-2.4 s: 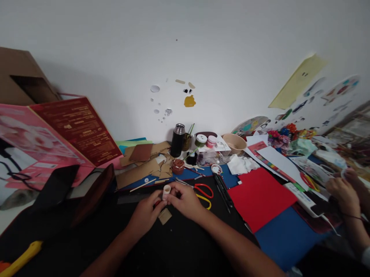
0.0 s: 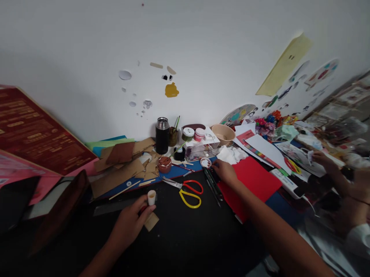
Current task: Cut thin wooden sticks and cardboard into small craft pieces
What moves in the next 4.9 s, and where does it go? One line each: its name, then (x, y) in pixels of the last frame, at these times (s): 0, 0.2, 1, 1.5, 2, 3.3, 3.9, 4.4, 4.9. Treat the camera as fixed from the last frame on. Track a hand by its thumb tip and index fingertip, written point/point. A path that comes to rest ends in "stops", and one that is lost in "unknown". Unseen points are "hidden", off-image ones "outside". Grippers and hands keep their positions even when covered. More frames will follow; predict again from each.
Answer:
white glue stick: (151, 198) (152, 197) (154, 198) (154, 196) (153, 199) (174, 180) (201, 161) (200, 159) (207, 150)
right hand: (213, 166)/(213, 165) (212, 165)/(213, 165) (212, 165)/(211, 165) (198, 167)/(199, 169) (154, 194)/(155, 194) (174, 175)/(175, 172) (202, 154)/(204, 155) (199, 152)/(202, 154) (205, 144)/(207, 147)

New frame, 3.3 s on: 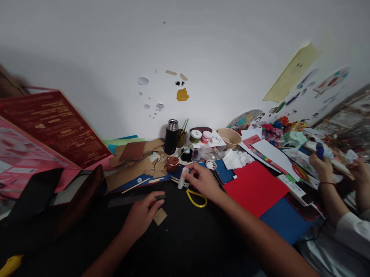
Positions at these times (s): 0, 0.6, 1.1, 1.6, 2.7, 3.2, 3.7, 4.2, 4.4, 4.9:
white glue stick: (183, 178) (208, 162) (206, 160) (214, 152) (201, 151) (198, 151) hidden hidden hidden hidden
left hand: (161, 200)/(164, 195) (162, 200)/(165, 198) (162, 200)/(165, 199) (162, 200)/(165, 200) (162, 199)/(166, 201) (162, 200)/(166, 201) (161, 194)/(162, 201) (151, 187)/(154, 179) (152, 186)/(150, 181) (156, 190)/(152, 189)
right hand: (183, 174)/(184, 171) (209, 156)/(210, 157) (206, 154)/(208, 156) (212, 146)/(214, 149) (200, 152)/(200, 149) (198, 154)/(197, 148) (198, 166)/(197, 168) (155, 182)/(153, 185) (156, 182)/(154, 185) (156, 190)/(153, 192)

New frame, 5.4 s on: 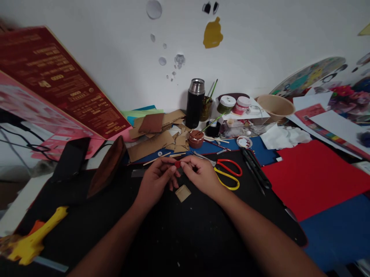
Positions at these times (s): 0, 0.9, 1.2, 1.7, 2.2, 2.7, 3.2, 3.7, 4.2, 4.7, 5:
left hand: (178, 166)/(177, 163) (171, 169)/(175, 167) (170, 169)/(174, 166) (173, 164)/(172, 162) (179, 167)/(174, 173) (177, 166)/(172, 174) stops
right hand: (182, 164)/(178, 166) (176, 168)/(175, 167) (174, 170)/(173, 168) (175, 168)/(175, 165) (176, 173)/(173, 163) (174, 172)/(174, 165) stops

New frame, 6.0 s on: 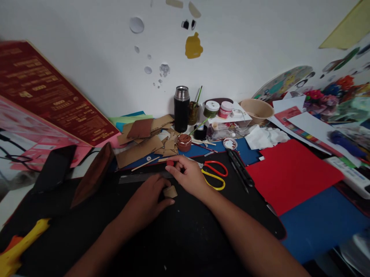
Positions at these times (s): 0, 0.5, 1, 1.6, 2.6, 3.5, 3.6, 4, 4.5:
small cardboard square: (170, 192) (156, 172) (154, 166) (159, 169) (160, 170) stops
small red paper piece: (170, 163) (172, 162) (173, 158) (170, 163) (167, 167) (161, 171) stops
left hand: (170, 200)/(170, 189) (163, 176)/(165, 173) (159, 170)/(157, 177) (153, 174)/(157, 160) (161, 170)/(162, 163) (162, 171)/(161, 169) (161, 171)/(160, 170) (163, 172)/(162, 167) (163, 173)/(163, 167)
right hand: (167, 167)/(167, 163) (168, 165)/(168, 161) (170, 164)/(169, 159) (167, 166)/(167, 164) (165, 172)/(162, 163) (164, 172)/(161, 160) (166, 168)/(163, 161) (163, 170)/(162, 168) (162, 170)/(163, 173)

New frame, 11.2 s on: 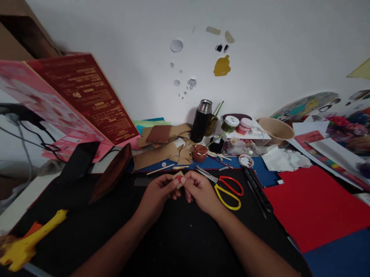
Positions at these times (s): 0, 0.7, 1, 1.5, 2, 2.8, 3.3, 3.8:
small cardboard square: (179, 178) (176, 179) (176, 181) (177, 180) (171, 176) (170, 179) stops
small red paper piece: (179, 179) (176, 180) (177, 181) (178, 180) (170, 175) (170, 178) stops
left hand: (182, 180)/(181, 182) (179, 179)/(176, 182) (180, 180)/(178, 183) (180, 181)/(177, 184) (174, 174)/(172, 177) (171, 177)/(170, 176) (172, 178)/(171, 178) (173, 180)/(171, 177)
right hand: (181, 177)/(183, 186) (182, 177)/(182, 187) (181, 178)/(182, 188) (180, 178)/(181, 188) (182, 174)/(180, 181) (213, 183)/(210, 180) (224, 192)/(218, 181) (226, 194)/(220, 189)

